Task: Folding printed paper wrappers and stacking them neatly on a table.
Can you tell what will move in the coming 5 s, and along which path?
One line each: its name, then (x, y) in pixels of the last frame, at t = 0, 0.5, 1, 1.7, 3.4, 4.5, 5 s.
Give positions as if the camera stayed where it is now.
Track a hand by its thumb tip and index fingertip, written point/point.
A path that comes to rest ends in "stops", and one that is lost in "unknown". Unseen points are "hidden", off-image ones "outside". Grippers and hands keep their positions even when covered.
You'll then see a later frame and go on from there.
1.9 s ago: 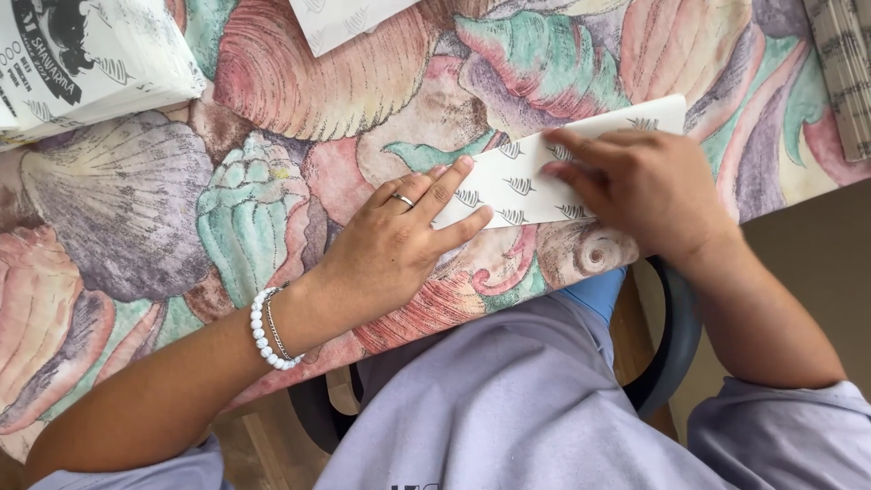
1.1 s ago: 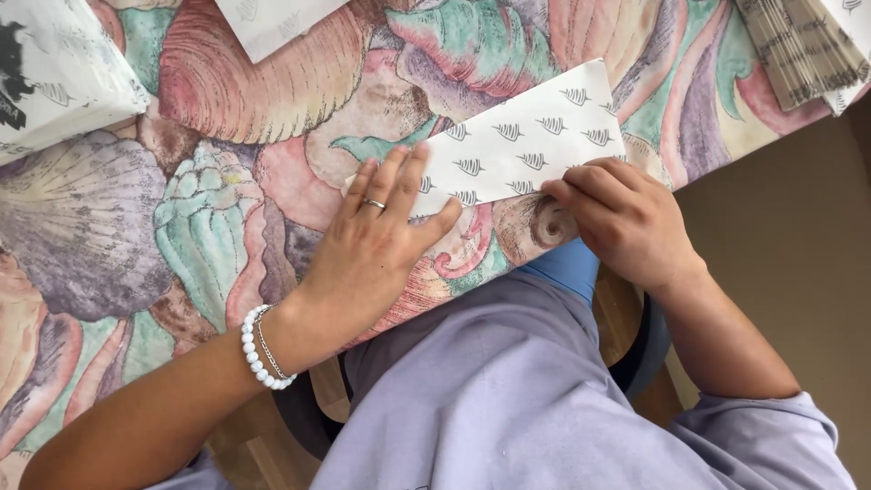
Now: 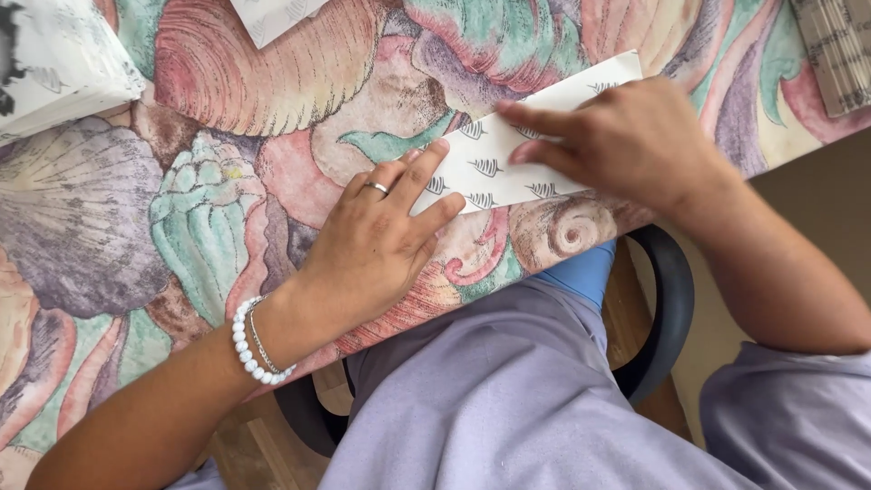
folded leaf-print paper wrapper: (517, 150) (536, 146) (513, 138) (544, 142) outside outside outside
leaf-print paper wrapper with logo: (276, 14) (276, 14) (276, 14) (276, 14) (276, 14) outside outside
left hand: (444, 227)/(457, 200) (449, 233)/(455, 200) (435, 168)/(461, 124) (475, 146)/(472, 141) outside outside (267, 3)/outside
right hand: (523, 161)/(511, 106) (643, 61)/(650, 53) (558, 85)/outside (715, 46)/(713, 56) outside outside outside

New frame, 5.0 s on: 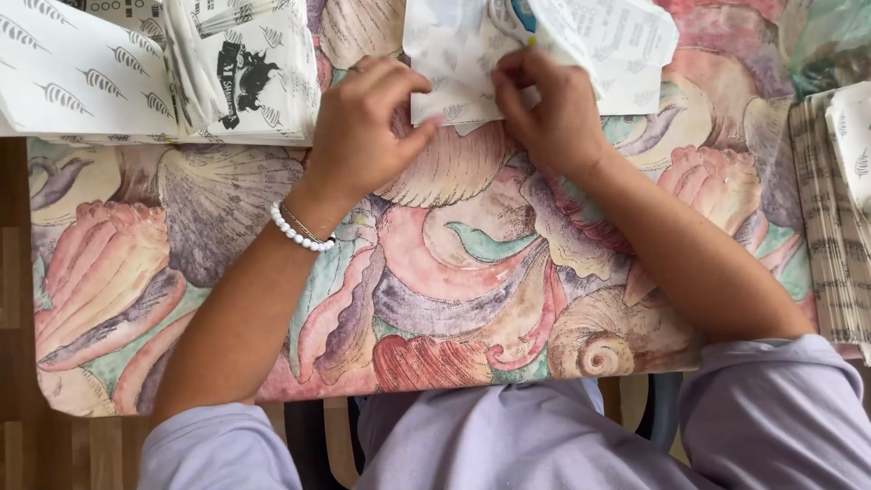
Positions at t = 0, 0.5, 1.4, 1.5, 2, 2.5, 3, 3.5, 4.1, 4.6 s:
leaf-print paper wrapper with logo: (497, 57) (494, 55) (494, 48) (466, 48) (447, 99) (464, 169) (517, 195) (542, 154) (543, 231) (552, 219)
blue and white scissors: (521, 27) (521, 27) (521, 27) (521, 27) (535, 20) (617, 99) stops
left hand: (445, 120)/(430, 93) (463, 107)/(432, 79) (447, 83)/(406, 57) (374, 30)/(422, 69) (382, 89)/(379, 88) (385, 175)/(363, 122) (496, 171)/(500, 149) (494, 163)/(482, 125) (452, 262)/(442, 245) (443, 269)/(449, 253)
right hand: (503, 76)/(498, 77) (482, 87)/(484, 86) (513, 56)/(520, 23) (488, 94)/(490, 61) (538, 42)/(520, 33) (598, 190)/(616, 102) (670, 234)/(722, 170) (655, 222)/(767, 167) (645, 273)/(766, 241) (653, 280)/(753, 254)

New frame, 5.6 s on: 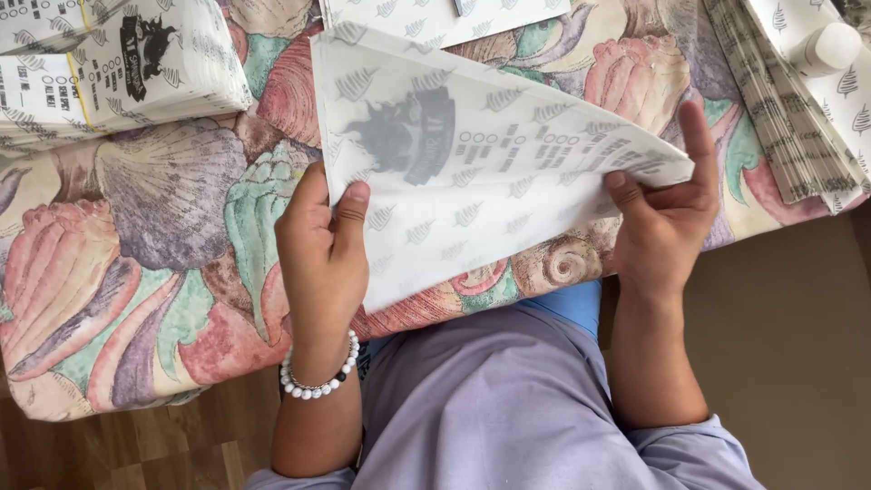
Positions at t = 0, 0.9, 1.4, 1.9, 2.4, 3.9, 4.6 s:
leaf-print paper wrapper with logo: (476, 157) (498, 157) (483, 166) (489, 164) (476, 199) (483, 205) (479, 208)
left hand: (360, 180)/(364, 160) (360, 195)/(372, 170) (338, 190)/(355, 179) (368, 188)/(369, 175) (372, 224)/(376, 217) (396, 127)/(396, 126) (365, 143)/(357, 149)
right hand: (610, 170)/(693, 111) (597, 181)/(651, 138) (614, 168)/(680, 121) (612, 176)/(660, 132) (574, 131)/(583, 128) (500, 144)/(464, 126) (507, 140)/(439, 136)

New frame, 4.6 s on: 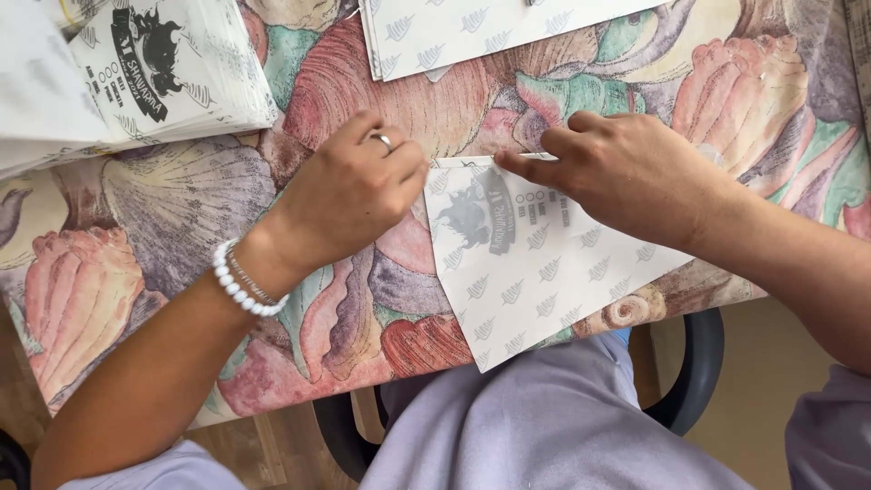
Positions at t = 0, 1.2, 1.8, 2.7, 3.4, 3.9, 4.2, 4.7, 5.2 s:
leaf-print paper wrapper with logo: (544, 245) (562, 243) (559, 241) (561, 245) (560, 245) (562, 235) (671, 174) (626, 82) (663, 134)
left hand: (415, 163)/(406, 172) (472, 198)/(518, 148) (468, 201)/(528, 156) (468, 199)/(520, 151) (475, 201)/(515, 163) (586, 193)/(587, 134) (654, 139)/(631, 120) (556, 149)/(526, 140) (356, 287)/(334, 36)
right hand: (581, 162)/(498, 152) (659, 161)/(575, 144) (646, 167)/(562, 148) (638, 165)/(592, 150) (570, 175)/(557, 171) (685, 166)/(655, 156) (818, 186)/outside (683, 125)/(669, 111) (795, 70)/(781, 56)

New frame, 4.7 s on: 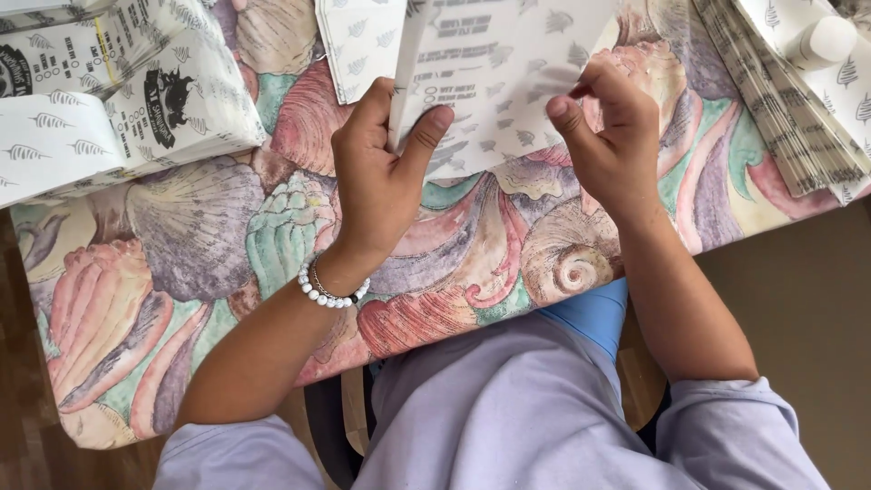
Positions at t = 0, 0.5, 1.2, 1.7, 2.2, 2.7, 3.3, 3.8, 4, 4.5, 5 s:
leaf-print paper wrapper with logo: (497, 68) (551, 113) (497, 184) (517, 180) (532, 170) (535, 177) (527, 196) (532, 213) stops
left hand: (446, 112)/(430, 113) (272, 145)/(273, 33) (404, 163)/(416, 145) (390, 158)/(413, 147) (414, 160)/(409, 131) (403, 180)/(412, 161) (419, 229)/(429, 220) (430, 261)/(438, 256) (430, 264)/(436, 259) (419, 265)/(437, 262) (426, 266)/(444, 261)
right hand: (550, 97)/(550, 95) (619, 50)/(611, 44) (478, 149)/(482, 109) (608, 133)/(655, 74) (615, 139)/(653, 79) (617, 139)/(651, 85) (468, 293)/(468, 262) (477, 286)/(472, 279) (477, 257)/(472, 256) (533, 246)/(513, 239) (564, 240)/(544, 237)

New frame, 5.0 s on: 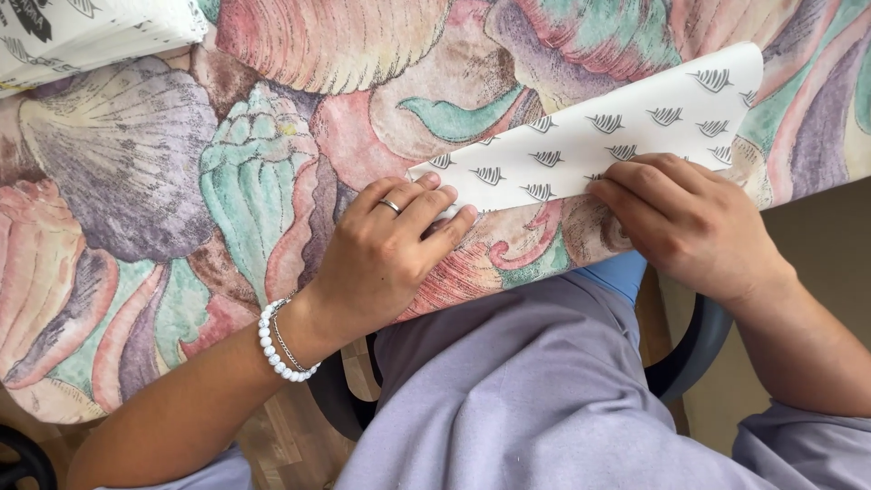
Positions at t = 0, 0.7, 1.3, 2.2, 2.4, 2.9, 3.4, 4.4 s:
left hand: (447, 222)/(469, 214) (438, 216)/(462, 199) (414, 226)/(486, 193) (414, 229)/(491, 203) (418, 233)/(504, 207) (489, 212)/(490, 219) (485, 212)/(510, 186) (480, 186)/(476, 174)
right hand: (626, 186)/(598, 181) (656, 184)/(628, 174) (656, 185)/(628, 178) (728, 62)/(689, 46) (717, 66)/(711, 53) (655, 186)/(635, 176) (572, 178)/(551, 103) (655, 180)/(636, 178)

